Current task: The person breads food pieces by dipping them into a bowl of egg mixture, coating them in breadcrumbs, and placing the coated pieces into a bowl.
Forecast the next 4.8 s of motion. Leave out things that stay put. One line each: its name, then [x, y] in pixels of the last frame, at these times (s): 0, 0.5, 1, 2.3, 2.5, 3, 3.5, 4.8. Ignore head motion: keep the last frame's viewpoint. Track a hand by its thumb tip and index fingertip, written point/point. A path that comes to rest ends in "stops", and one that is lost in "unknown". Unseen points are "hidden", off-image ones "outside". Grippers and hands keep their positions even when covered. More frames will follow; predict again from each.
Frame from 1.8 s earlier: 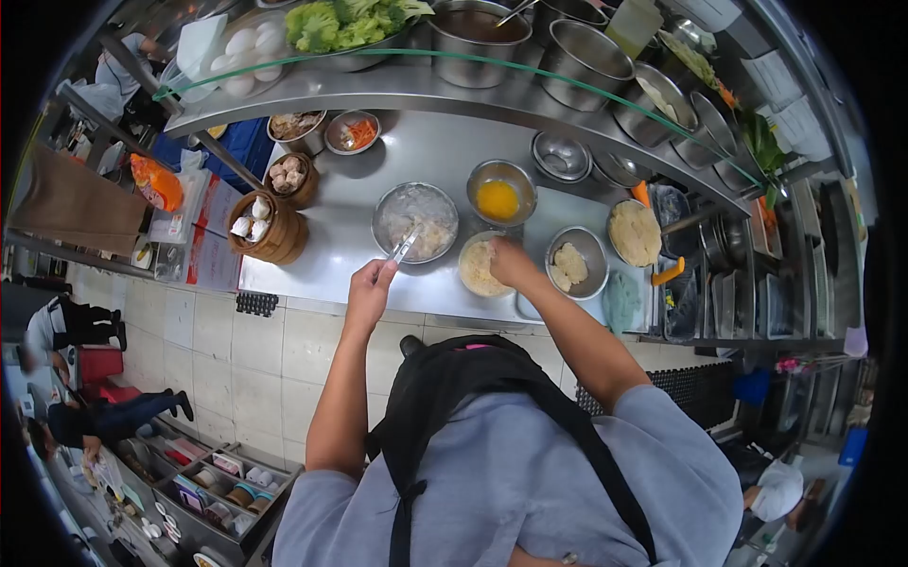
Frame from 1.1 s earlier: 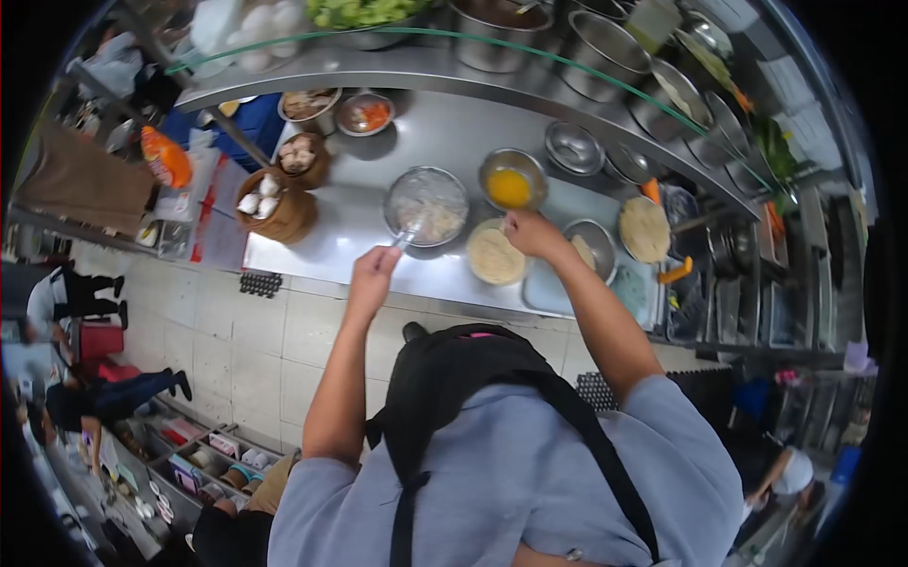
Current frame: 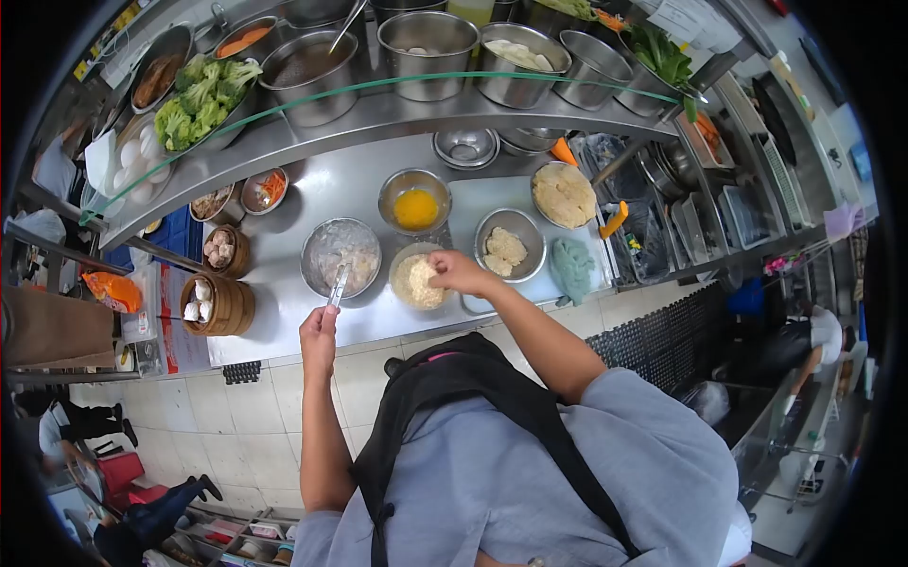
metal tongs: [339, 285] [334, 279] [329, 283] [329, 268] [338, 236] [418, 207] [419, 198] [411, 212]
pale food piece: [421, 276] [509, 249] hidden hidden hidden hidden hidden hidden
left hand: [331, 306]/[338, 312] [326, 300]/[334, 307] [322, 292]/[307, 302] [319, 280]/[311, 291] [324, 245]/[312, 266] [420, 213]/[399, 216] [418, 198]/[398, 199] [409, 215]/[396, 216]
right hand: [428, 283]/[429, 274] [508, 235]/[511, 230] [523, 240]/[523, 235] [542, 245]/[540, 241] [544, 242]/[541, 239] [552, 251]/[550, 246] [559, 246]/[555, 241] [542, 246]/[535, 240]

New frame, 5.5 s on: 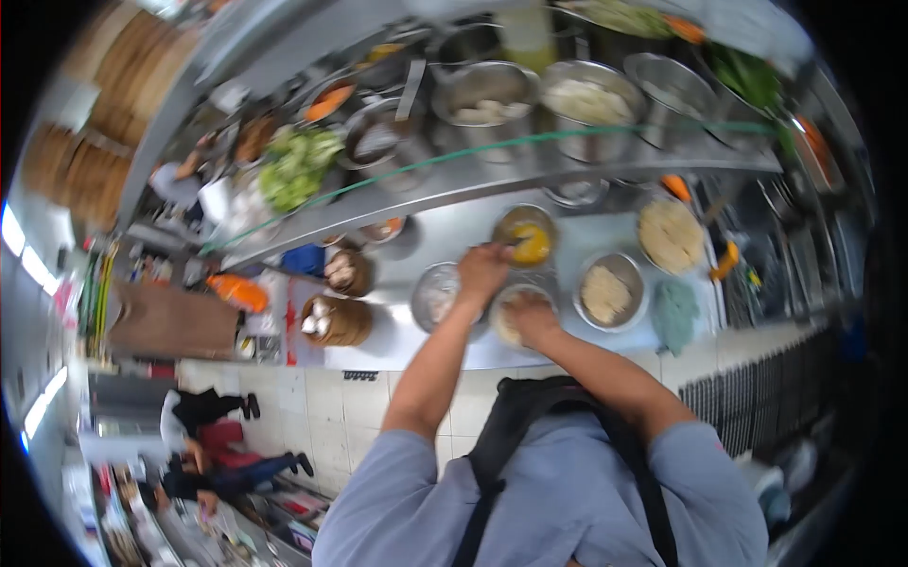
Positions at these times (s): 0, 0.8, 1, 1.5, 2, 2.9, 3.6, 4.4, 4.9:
metal tongs: [512, 244] [511, 237] [507, 264] [503, 309] [457, 329] [443, 329] [438, 330] stops
pale food piece: [531, 241] [527, 228] [530, 265] [520, 317] hidden hidden hidden hidden hidden
left hand: [509, 249]/[502, 251] [507, 246]/[498, 249] [502, 271]/[493, 280] [496, 323]/[481, 322] [456, 339]/[447, 339] [446, 338]/[438, 340] [439, 340]/[433, 340] stops
right hand: [515, 321]/[509, 310] [550, 293]/[546, 280] [570, 276]/[566, 266] [534, 302]/[534, 291] [520, 322]/[528, 308] [521, 331]/[526, 300] [528, 320]/[528, 304] [533, 325]/[518, 316] [527, 325]/[521, 314]

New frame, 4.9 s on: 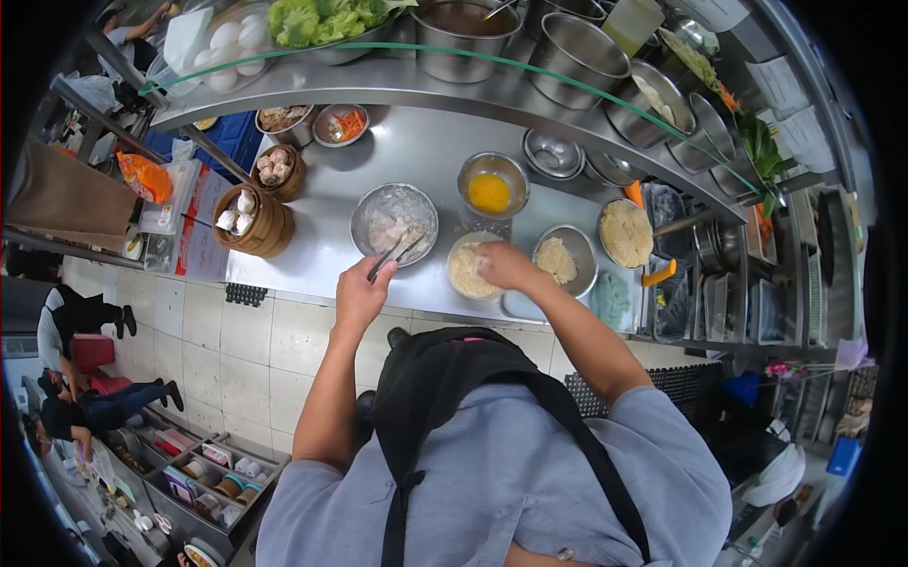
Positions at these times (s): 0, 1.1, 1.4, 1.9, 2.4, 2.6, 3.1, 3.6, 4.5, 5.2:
right hand: [484, 272]/[478, 259] [475, 264]/[478, 244] [472, 259]/[472, 254] [471, 273]/[471, 250] [469, 277]/[471, 273] [468, 269]/[469, 266] [465, 279]/[471, 248] [475, 271]/[475, 267] [468, 273]/[475, 253] [468, 276]/[465, 275]

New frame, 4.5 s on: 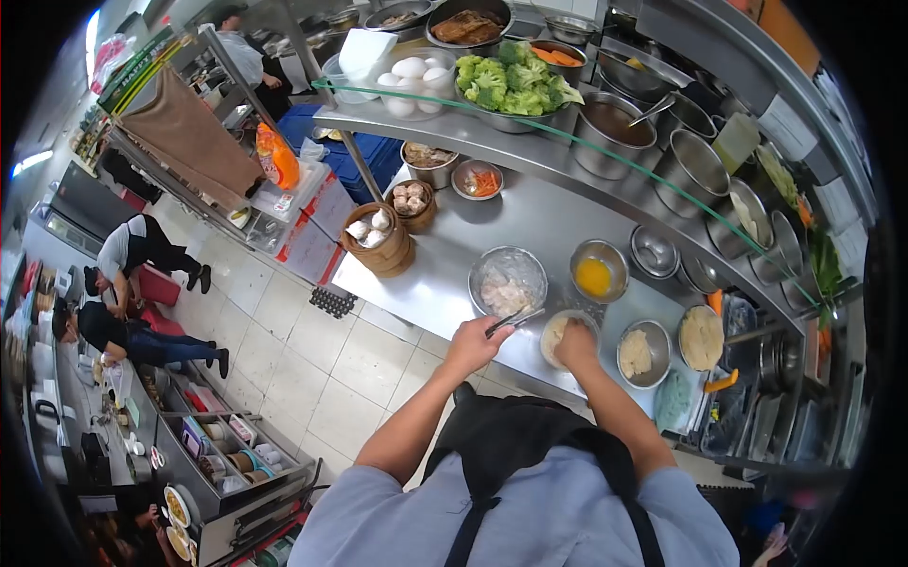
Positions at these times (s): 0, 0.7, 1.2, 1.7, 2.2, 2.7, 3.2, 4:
metal tongs: [514, 320] [509, 320] [515, 324] [510, 321] [515, 312] [483, 291] [493, 287] [544, 243]
pale food piece: hidden hidden hidden [565, 337] [643, 361] hidden hidden hidden
left hand: [510, 331]/[501, 326] [510, 330]/[499, 329] [511, 333]/[502, 331] [509, 332]/[500, 333] [512, 322]/[499, 325] [481, 296]/[467, 288] [474, 297]/[475, 291] [530, 241]/[516, 240]
right hand: [559, 344]/[570, 328] [558, 347]/[555, 346] [561, 348]/[575, 325] [567, 344]/[566, 334] [649, 364]/[650, 361] [631, 349]/[625, 342] [633, 354]/[626, 348] [641, 353]/[635, 347]

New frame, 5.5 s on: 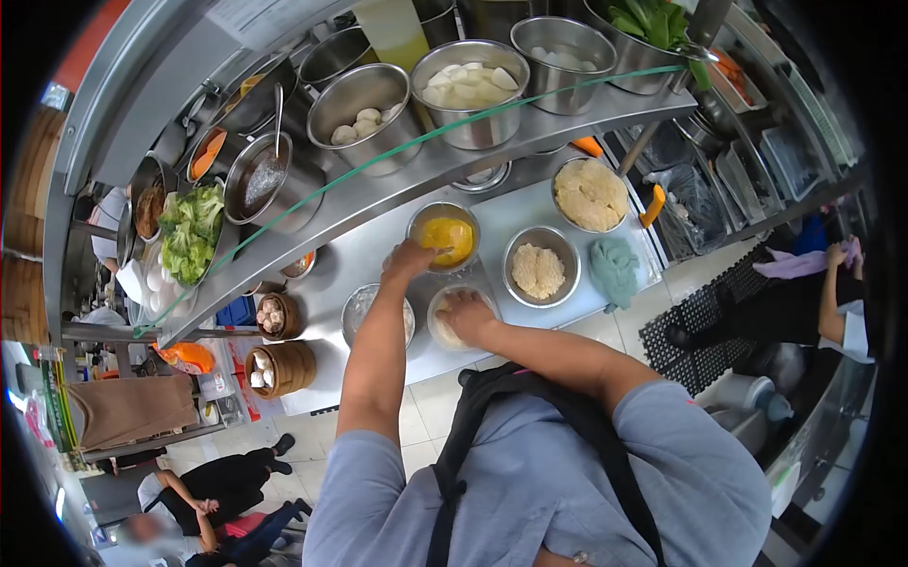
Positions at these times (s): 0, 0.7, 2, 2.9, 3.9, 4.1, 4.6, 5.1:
metal tongs: [438, 251] [433, 249] [403, 272] [382, 346] [365, 354] [361, 357] [354, 360] [363, 355]
pale food piece: [453, 245] [448, 242] [421, 259] [447, 306] hidden hidden hidden hidden
left hand: [435, 248]/[413, 249] [426, 249]/[406, 250] [389, 278]/[377, 291] [382, 355]/[374, 361] [365, 365]/[362, 374] [362, 367]/[360, 375] [355, 371]/[355, 380] [364, 367]/[363, 376]
right hand: [456, 325]/[442, 315] [465, 329]/[451, 314] [482, 296]/[466, 280] [462, 304]/[438, 297] [457, 312]/[454, 305] [462, 302]/[454, 277] [457, 305]/[453, 292] [452, 303]/[452, 293]

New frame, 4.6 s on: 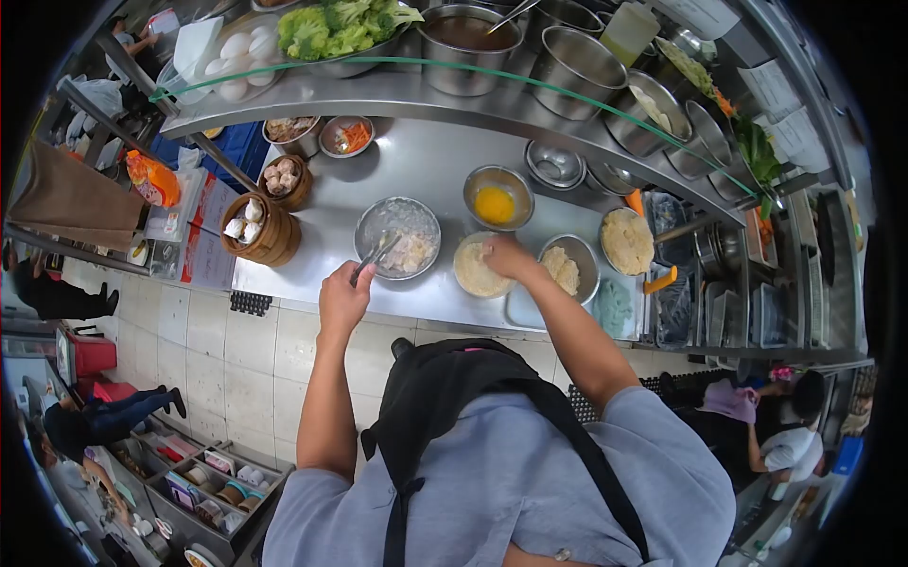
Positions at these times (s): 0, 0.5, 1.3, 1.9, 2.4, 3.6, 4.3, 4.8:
left hand: [373, 266]/[361, 277] [384, 266]/[371, 276] [379, 266]/[368, 278] [388, 268]/[376, 278] [385, 271]/[373, 281] stops
right hand: [485, 262]/[485, 250] [473, 260]/[474, 253] [476, 277]/[476, 274] [476, 282]/[478, 249] [481, 260]/[481, 256] [474, 283]/[475, 277] [483, 274]/[484, 266] [489, 277]/[490, 264]

